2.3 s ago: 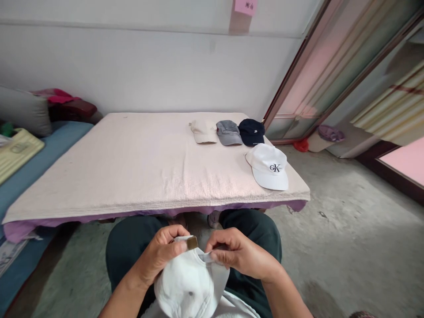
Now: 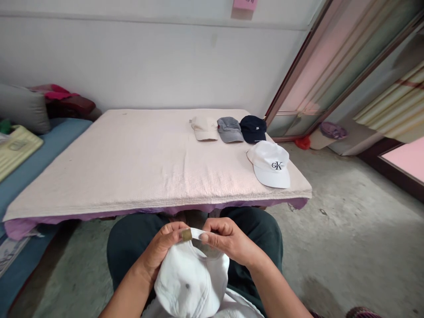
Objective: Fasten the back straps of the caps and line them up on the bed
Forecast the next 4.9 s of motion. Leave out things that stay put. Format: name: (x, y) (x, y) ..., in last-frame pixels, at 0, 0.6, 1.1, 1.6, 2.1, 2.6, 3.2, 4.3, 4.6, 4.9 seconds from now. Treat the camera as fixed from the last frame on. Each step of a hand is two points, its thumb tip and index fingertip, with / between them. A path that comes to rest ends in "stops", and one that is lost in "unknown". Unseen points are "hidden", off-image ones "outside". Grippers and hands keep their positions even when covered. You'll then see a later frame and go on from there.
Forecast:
left hand: (184, 230)/(187, 234) (184, 231)/(188, 237) (184, 233)/(188, 237) (189, 230)/(190, 238) (191, 230)/(195, 229) (182, 230)/(182, 226) (187, 233)/(184, 233) (192, 236)/(191, 234) unknown
right hand: (201, 236)/(207, 243) (198, 236)/(205, 243) (197, 234)/(206, 241) (197, 234)/(201, 239) (202, 232)/(196, 226) (200, 230)/(194, 228) (201, 231)/(203, 238) (196, 232)/(198, 232) (190, 237)/(194, 229) (187, 239)/(193, 232)

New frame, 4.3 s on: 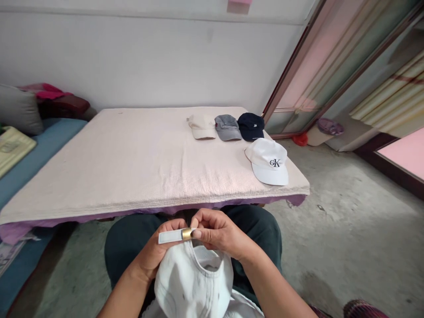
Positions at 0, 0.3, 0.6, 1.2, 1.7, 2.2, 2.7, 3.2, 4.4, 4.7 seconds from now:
pale blue cap with polo logo: (193, 281) (193, 281) (192, 281) (186, 247) (215, 192) (224, 162) (225, 160) (223, 155) (219, 146) (219, 146)
right hand: (194, 233)/(196, 232) (187, 238)/(192, 229) (185, 241)/(191, 233) (214, 223)/(209, 223) (238, 182)/(237, 185) (244, 153)/(243, 153) (240, 159)/(239, 160) (234, 153)/(234, 153) (184, 162)/(184, 163) (184, 162)/(184, 162)

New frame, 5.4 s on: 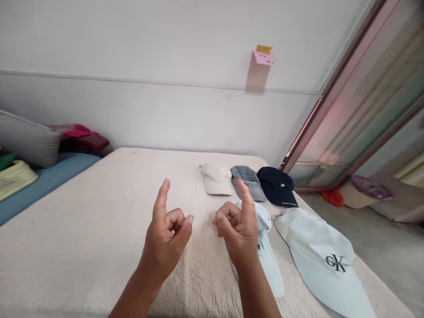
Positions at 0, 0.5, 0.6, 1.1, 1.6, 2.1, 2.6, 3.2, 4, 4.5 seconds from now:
pale blue cap with polo logo: (264, 243) (264, 243) (264, 243) (264, 243) (264, 243) (246, 241) (207, 241) (187, 250) (192, 256) (195, 259)
left hand: (191, 219)/(164, 183) (183, 223)/(153, 187) (181, 224)/(151, 188) (186, 217)/(179, 230) (200, 227)/(194, 236) (209, 230)/(207, 233) (185, 212)/(193, 213) (184, 228)/(187, 233) (188, 226)/(198, 224) (190, 231)/(195, 235)
right hand: (218, 212)/(237, 183) (215, 214)/(233, 183) (214, 213)/(233, 183) (211, 212)/(207, 213) (255, 216)/(251, 221) (259, 229)/(258, 218) (225, 226)/(224, 216) (210, 222)/(209, 210) (205, 224)/(198, 224) (214, 214)/(207, 217)

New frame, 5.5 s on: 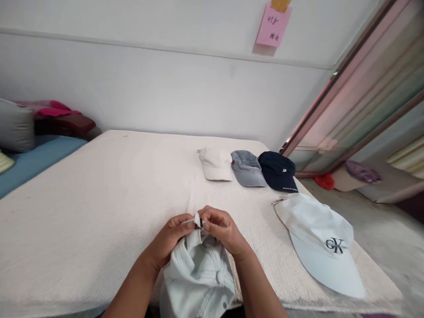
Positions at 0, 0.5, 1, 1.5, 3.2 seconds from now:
pale blue cap with polo logo: (198, 276) (186, 262) (170, 253) (155, 241) (84, 219)
right hand: (203, 222)/(205, 227) (218, 199)/(216, 209) (199, 210)/(197, 207) (201, 198)/(202, 192) (204, 227)/(200, 224)

